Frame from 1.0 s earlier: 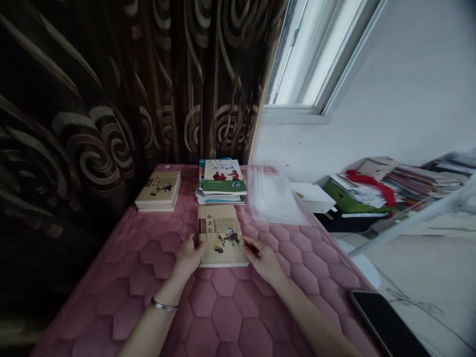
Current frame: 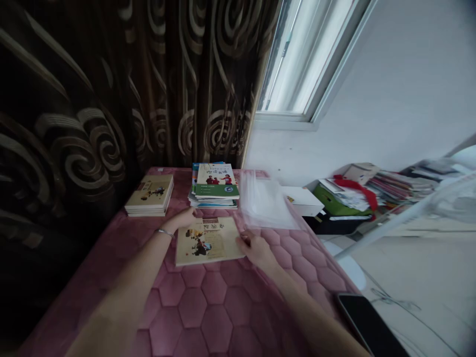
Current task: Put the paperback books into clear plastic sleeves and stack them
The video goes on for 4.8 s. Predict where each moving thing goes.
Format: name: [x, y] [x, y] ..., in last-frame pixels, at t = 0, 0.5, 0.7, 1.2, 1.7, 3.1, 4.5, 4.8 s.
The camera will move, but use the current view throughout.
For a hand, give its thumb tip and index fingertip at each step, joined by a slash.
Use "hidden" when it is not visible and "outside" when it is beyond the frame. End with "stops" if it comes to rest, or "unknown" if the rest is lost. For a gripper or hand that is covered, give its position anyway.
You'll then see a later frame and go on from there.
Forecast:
left hand: [194, 221]/[196, 216] [196, 217]/[198, 213] [193, 216]/[193, 209] [183, 255]/[180, 240] [179, 256]/[180, 242] [202, 253]/[204, 251] [178, 255]/[183, 232] [196, 262]/[194, 239]

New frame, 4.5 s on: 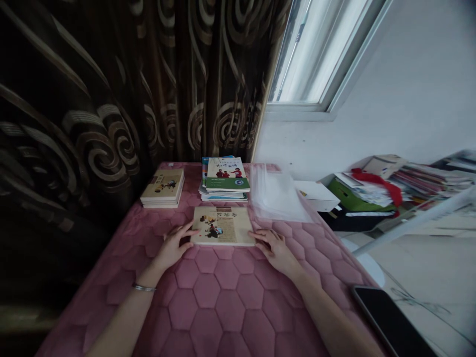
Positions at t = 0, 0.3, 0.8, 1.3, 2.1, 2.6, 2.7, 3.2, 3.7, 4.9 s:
left hand: [192, 243]/[195, 222] [209, 250]/[206, 229] [215, 243]/[205, 232] [191, 241]/[196, 220] [209, 248]/[216, 236] [222, 244]/[230, 238] [219, 245]/[226, 239] [193, 228]/[202, 225] [198, 238]/[202, 230] [213, 261]/[213, 250]
right hand: [259, 243]/[250, 234] [238, 246]/[242, 231] [226, 241]/[238, 233] [255, 242]/[249, 233] [255, 228]/[242, 218] unknown

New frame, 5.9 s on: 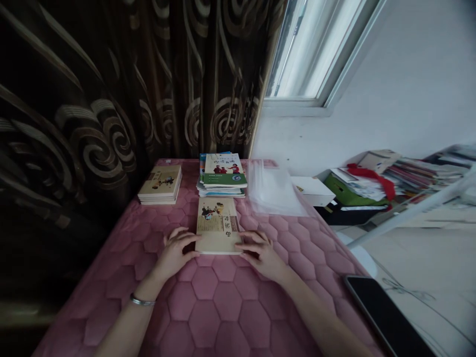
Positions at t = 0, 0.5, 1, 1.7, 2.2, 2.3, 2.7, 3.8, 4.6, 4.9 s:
beige illustrated paperback book: [218, 226] [218, 227] [218, 226] [219, 226] [218, 227] [218, 227] [218, 227] [222, 218] stops
left hand: [196, 252]/[201, 238] [205, 258]/[208, 243] [210, 253]/[209, 245] [197, 252]/[198, 224] [193, 241]/[194, 227] [194, 233]/[192, 227] [208, 225]/[202, 229] [219, 201]/[217, 196] [213, 239]/[217, 232] [218, 237]/[217, 232]
right hand: [242, 252]/[234, 248] [235, 256]/[230, 247] [223, 251]/[224, 249] [245, 251]/[233, 246] [244, 245]/[237, 238] [244, 239]/[239, 232] [242, 240]/[240, 234] [252, 232]/[246, 229] [252, 234]/[245, 230] [229, 239]/[230, 233]

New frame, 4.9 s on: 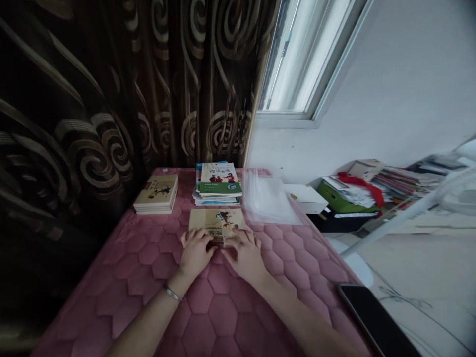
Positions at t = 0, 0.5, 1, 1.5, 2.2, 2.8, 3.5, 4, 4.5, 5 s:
beige illustrated paperback book: [218, 226] [217, 227] [217, 227] [217, 227] [218, 226] [217, 227] [217, 228] [218, 227] [217, 228] [219, 243]
left hand: [214, 247]/[213, 242] [209, 245]/[214, 241] [189, 247]/[202, 226] [188, 246]/[202, 228] [214, 246]/[208, 237] [191, 245]/[198, 238] [191, 247]/[195, 239] [191, 244]/[198, 243] [202, 257]/[205, 249] [195, 238]/[197, 234]
right hand: [225, 249]/[226, 243] [227, 244]/[229, 242] [246, 244]/[239, 243] [252, 244]/[240, 242] [222, 244]/[229, 237] [247, 243]/[241, 241] [250, 243]/[241, 241] [253, 235]/[240, 232] [221, 210]/[224, 212] unknown

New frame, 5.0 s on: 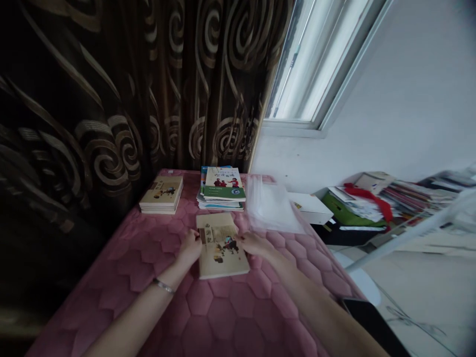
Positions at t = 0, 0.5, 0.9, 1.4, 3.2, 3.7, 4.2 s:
beige illustrated paperback book: [221, 245] [221, 244] [221, 247] [219, 245] [221, 213] [224, 218] [221, 245]
left hand: [197, 238]/[199, 235] [203, 226]/[202, 230] [211, 239]/[219, 226] [203, 243]/[202, 229] [210, 223]/[205, 212] [207, 226]/[204, 215] [210, 234]/[205, 223]

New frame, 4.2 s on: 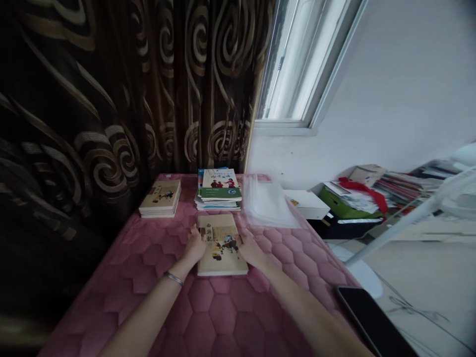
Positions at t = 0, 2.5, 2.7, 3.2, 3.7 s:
beige illustrated paperback book: [220, 245] [209, 230] [189, 199] [162, 190] [160, 192]
left hand: [209, 234]/[204, 224] [191, 231]/[189, 231] [175, 216]/[173, 206] [146, 197]/[147, 195] [142, 201]/[144, 199]
right hand: [237, 235]/[233, 241] [229, 236]/[225, 234] [210, 209]/[207, 207] [171, 192]/[171, 198] [173, 196]/[172, 198]

